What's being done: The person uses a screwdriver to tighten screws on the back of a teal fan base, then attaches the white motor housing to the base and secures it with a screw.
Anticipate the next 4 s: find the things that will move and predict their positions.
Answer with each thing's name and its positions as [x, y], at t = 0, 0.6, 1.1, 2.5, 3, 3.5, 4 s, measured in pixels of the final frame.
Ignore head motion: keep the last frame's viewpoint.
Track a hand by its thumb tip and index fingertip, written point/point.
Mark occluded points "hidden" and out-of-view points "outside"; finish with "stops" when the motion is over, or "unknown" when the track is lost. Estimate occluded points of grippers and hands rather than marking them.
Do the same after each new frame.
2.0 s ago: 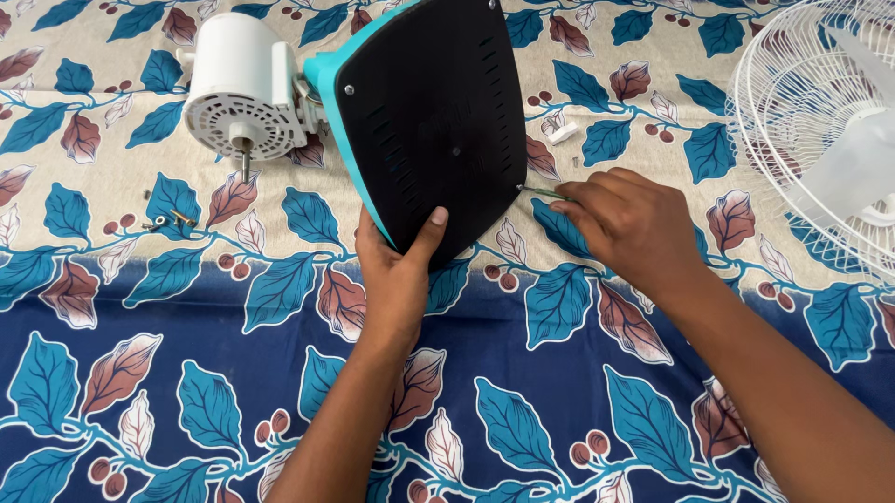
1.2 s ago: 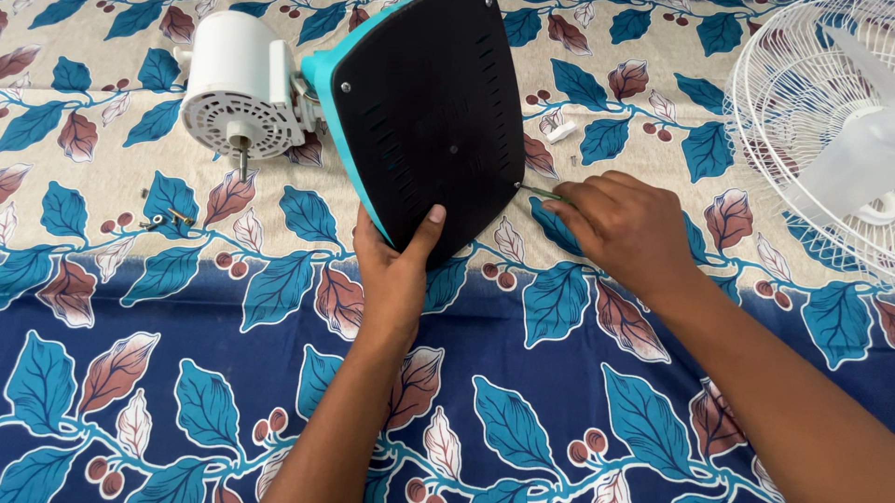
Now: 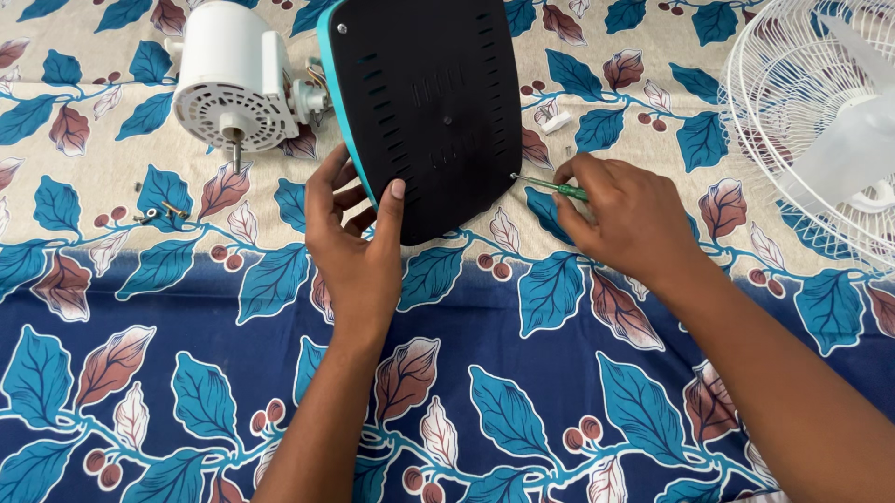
green-handled screwdriver: [566, 190] [544, 184] [550, 179] [545, 177] [559, 187] [542, 176] [554, 187]
right hand: [556, 199]/[567, 183] [545, 189]/[554, 185] [558, 193]/[555, 181] [557, 192]/[551, 178] [547, 196]/[555, 179] [550, 192]/[546, 177] [544, 193]/[550, 187]

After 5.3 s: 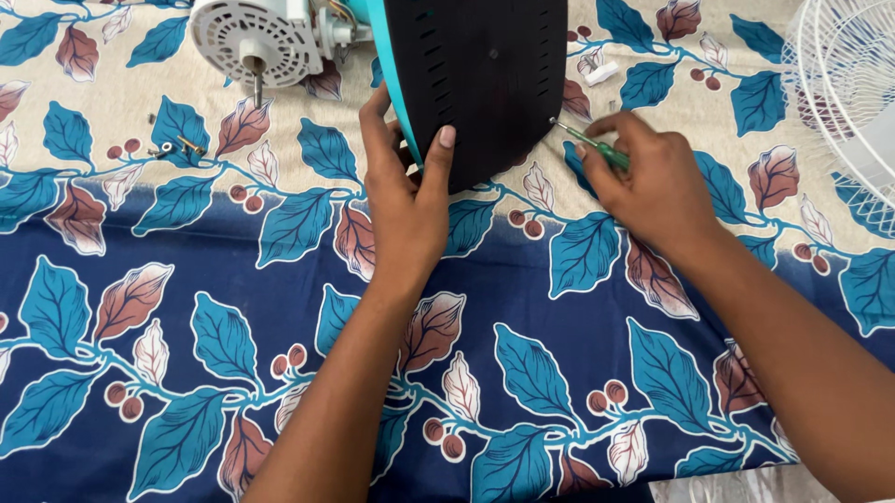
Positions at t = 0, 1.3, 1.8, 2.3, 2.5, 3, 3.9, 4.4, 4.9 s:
green-handled screwdriver: [601, 148] [609, 142] [602, 138] [586, 132] [583, 132] [585, 138] [585, 142] [611, 143] [605, 144]
left hand: [446, 128]/[387, 80] [444, 127]/[382, 81] [445, 130]/[388, 87] [453, 129]/[438, 110] [452, 126]/[437, 108] [462, 122]/[443, 106] [464, 123]/[444, 108] [455, 123]/[439, 106] [448, 123]/[432, 108]
right hand: [585, 153]/[595, 138] [598, 153]/[600, 136] [598, 148]/[594, 130] [602, 148]/[590, 133] [605, 149]/[591, 135] [591, 139]/[589, 137] [594, 145]/[592, 148] [598, 151]/[602, 137] [597, 153]/[595, 136]

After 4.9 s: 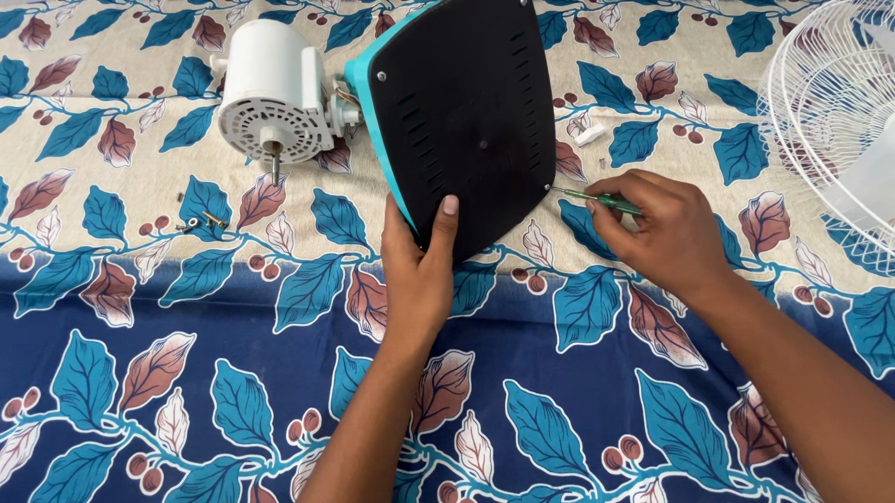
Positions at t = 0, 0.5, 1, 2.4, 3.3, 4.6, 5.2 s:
green-handled screwdriver: [603, 201] [594, 200] [584, 197] [580, 197] [580, 198] [575, 197] [585, 196]

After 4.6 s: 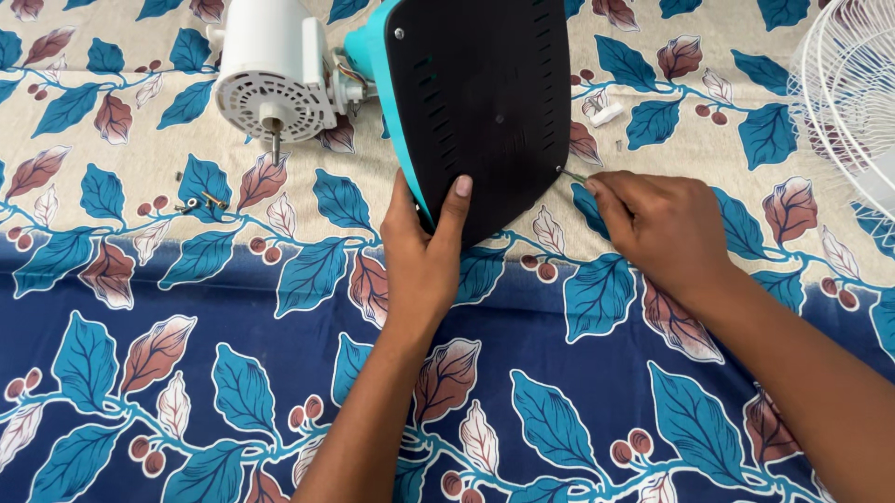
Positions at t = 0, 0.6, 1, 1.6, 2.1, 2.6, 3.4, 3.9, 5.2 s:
teal fan base with black bottom and white motor: [478, 98] [475, 99] [478, 98] [479, 99] [481, 101] [473, 104] [462, 86] [464, 88] [492, 90]
green-handled screwdriver: [586, 182] [600, 180] [616, 192] [596, 183] [603, 185] [680, 139] [632, 142] [628, 138] [619, 151]
small silver screw: [558, 168] [559, 170] [560, 169] [562, 171] [562, 171] [561, 170] [565, 143] [566, 138] [572, 130]
left hand: [466, 177]/[447, 158] [463, 177]/[443, 156] [466, 179]/[445, 159] [466, 180]/[448, 160] [468, 180]/[450, 159] [463, 183]/[445, 159] [473, 174]/[444, 160] [475, 176]/[445, 160] [504, 192]/[478, 184]
right hand: [591, 188]/[593, 187] [596, 193]/[602, 182] [598, 202]/[608, 174] [595, 192]/[596, 191] [604, 181]/[601, 195] [661, 148]/[660, 138] [617, 183]/[611, 164] [614, 183]/[610, 166] [598, 179]/[592, 175]

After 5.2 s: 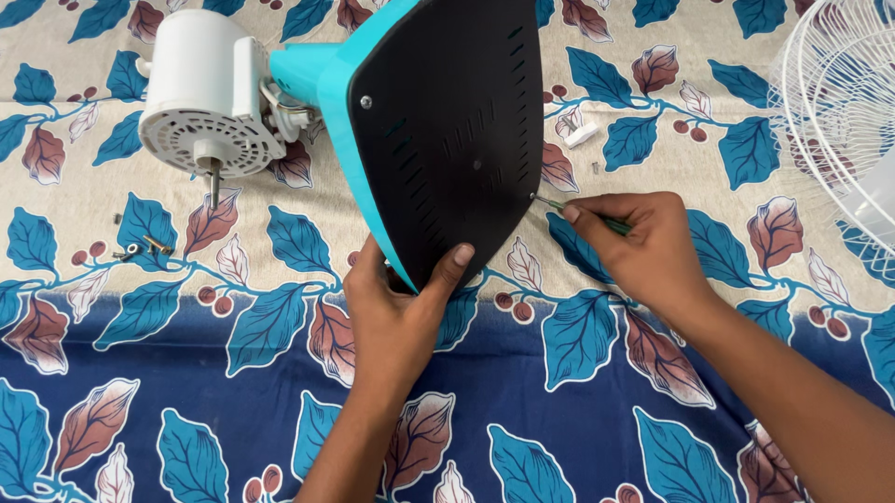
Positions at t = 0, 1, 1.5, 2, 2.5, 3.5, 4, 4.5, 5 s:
teal fan base with black bottom and white motor: [449, 136] [439, 134] [440, 147] [434, 138] [459, 138] [474, 145] [474, 145] [477, 147] [483, 144]
green-handled screwdriver: [587, 215] [630, 172] [637, 211] stops
small silver screw: [533, 196] [548, 218] stops
small silver screw: [594, 168] [590, 182] [588, 190] [579, 225] [502, 287] stops
left hand: [468, 248]/[441, 234] [387, 245]/[404, 206] [386, 246]/[414, 215] [399, 244]/[430, 217] [426, 251]/[447, 218] [445, 249]/[464, 225] [441, 254]/[460, 222] [448, 256]/[465, 224] [456, 258]/[469, 227]
right hand: [573, 216]/[567, 210] [598, 207]/[580, 167] [616, 207]/[587, 194] [588, 235]/[581, 225] [512, 304]/[505, 286] stops

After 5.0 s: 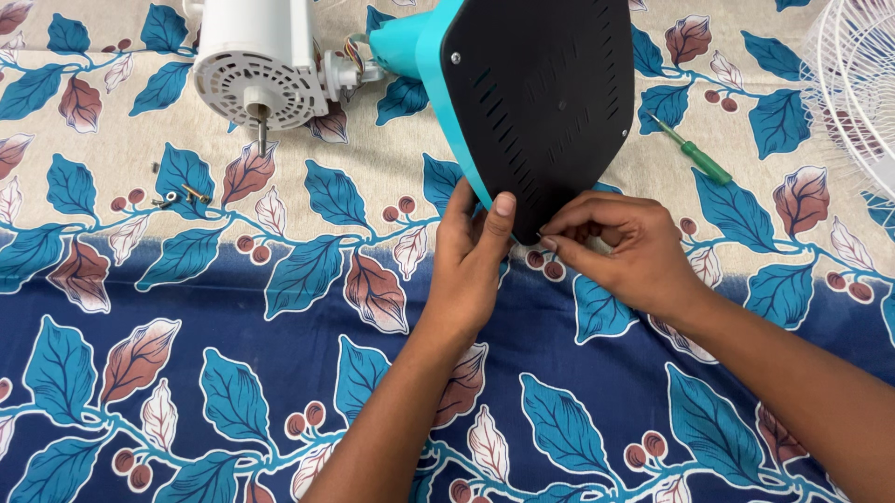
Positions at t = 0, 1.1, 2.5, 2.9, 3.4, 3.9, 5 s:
teal fan base with black bottom and white motor: [537, 87] [535, 82] [532, 86] [530, 83] [518, 80] [510, 75] [519, 74]
green-handled screwdriver: [692, 151] [692, 151] [692, 151] [692, 151] [690, 150] [621, 235] [606, 240]
left hand: [506, 199]/[512, 175] [510, 199]/[510, 170] [534, 225]/[508, 177] [533, 222]/[500, 169] [523, 215]/[489, 162] [516, 208]/[488, 164] [521, 207]/[490, 164]
right hand: [554, 249]/[549, 238] [551, 248]/[551, 229] [545, 252]/[549, 235] [599, 210]/[600, 182] [681, 158]/[704, 150] [600, 241]/[603, 221] [578, 251]/[581, 228]

